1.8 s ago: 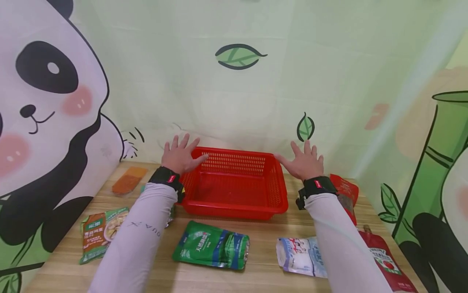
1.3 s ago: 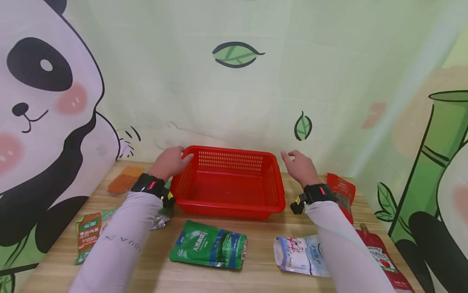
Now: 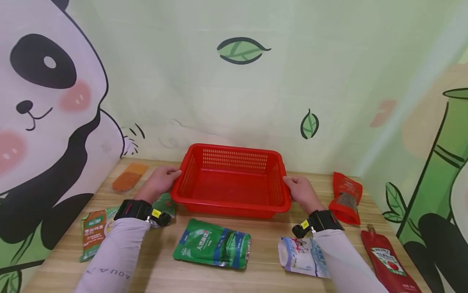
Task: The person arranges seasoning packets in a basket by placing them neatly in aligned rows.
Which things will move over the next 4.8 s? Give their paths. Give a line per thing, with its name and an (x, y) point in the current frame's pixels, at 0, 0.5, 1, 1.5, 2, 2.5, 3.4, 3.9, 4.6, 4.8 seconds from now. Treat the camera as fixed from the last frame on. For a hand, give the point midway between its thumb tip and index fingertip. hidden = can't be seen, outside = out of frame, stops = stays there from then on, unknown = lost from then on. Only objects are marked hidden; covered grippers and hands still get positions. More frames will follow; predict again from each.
red plastic basket: (232, 181) (237, 182) (245, 182) (251, 181) stops
left hand: (184, 169) (188, 170) (196, 171) (202, 172) (204, 173) (205, 173) (222, 187) (234, 204) (230, 204) (230, 204)
right hand: (276, 177) (280, 177) (288, 177) (292, 178) (295, 178) (296, 177) (296, 177) (297, 176) (300, 177) (305, 178)

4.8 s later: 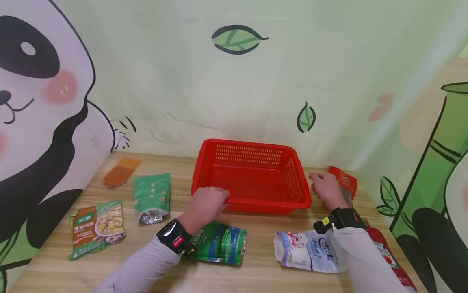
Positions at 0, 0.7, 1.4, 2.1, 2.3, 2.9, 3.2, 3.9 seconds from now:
red seasoning pouch with clear window: (344, 187) (344, 187) (340, 187) (340, 186) (341, 186) (340, 185) (339, 184) (334, 180)
right hand: (301, 173) (326, 185) (330, 190) (329, 191) (329, 191) (328, 192) (328, 192) (323, 188)

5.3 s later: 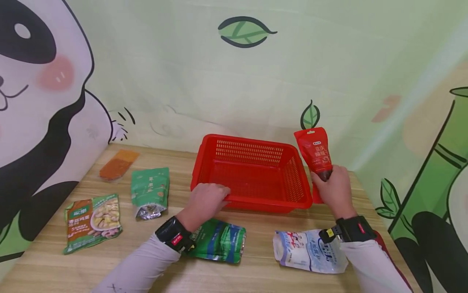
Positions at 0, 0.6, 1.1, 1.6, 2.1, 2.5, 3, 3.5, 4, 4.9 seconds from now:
red seasoning pouch with clear window: (317, 160) (306, 159) (294, 161) (285, 163) (274, 164) (265, 166) (261, 167) (256, 169) (254, 170) (251, 173)
left hand: (225, 197) (225, 197) (225, 197) (226, 196) (226, 198) (231, 198) (246, 177) (260, 172) (257, 170) (253, 172)
right hand: (309, 170) (297, 167) (286, 171) (277, 173) (269, 173) (261, 177) (257, 177) (254, 179) (254, 181) (252, 185)

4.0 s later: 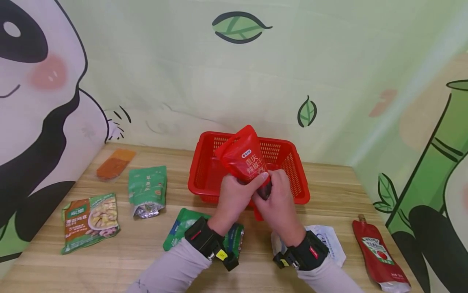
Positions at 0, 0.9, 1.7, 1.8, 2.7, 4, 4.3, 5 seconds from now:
red seasoning pouch with clear window: (251, 168) (248, 170) (256, 199) (256, 199) (255, 198) (269, 176) (276, 166) (291, 154)
left hand: (254, 167) (250, 169) (258, 192) (258, 193) (255, 194) (239, 193) (232, 193) (220, 195)
right hand: (251, 178) (249, 182) (252, 178) (250, 180) (251, 178) (271, 156) (280, 148) (292, 140)

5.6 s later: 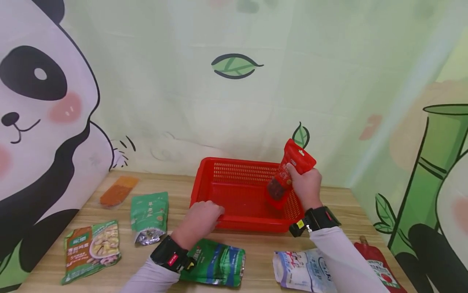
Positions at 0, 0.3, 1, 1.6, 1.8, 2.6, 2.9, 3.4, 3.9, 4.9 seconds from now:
right hand: (286, 163) (283, 165) (281, 168) (280, 170) (279, 172) (277, 175) (277, 176) (277, 178) (287, 191) (288, 260)

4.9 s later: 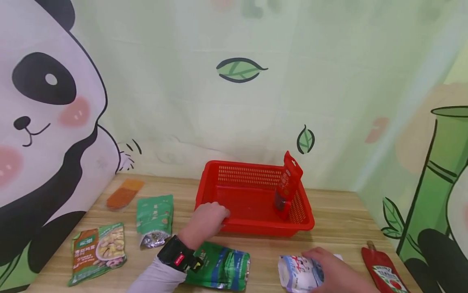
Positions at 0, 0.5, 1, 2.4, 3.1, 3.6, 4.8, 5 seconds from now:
white and blue pouch: (313, 274) (313, 274) (313, 273) (306, 266) (301, 262) (296, 264) (294, 259) (291, 255)
left hand: (225, 218) (225, 218) (225, 218) (240, 228) (258, 247) (265, 250) (265, 245) (265, 244)
right hand: (294, 264) (293, 263) (296, 264) (293, 259) (286, 255) (281, 259) (272, 251) (273, 247)

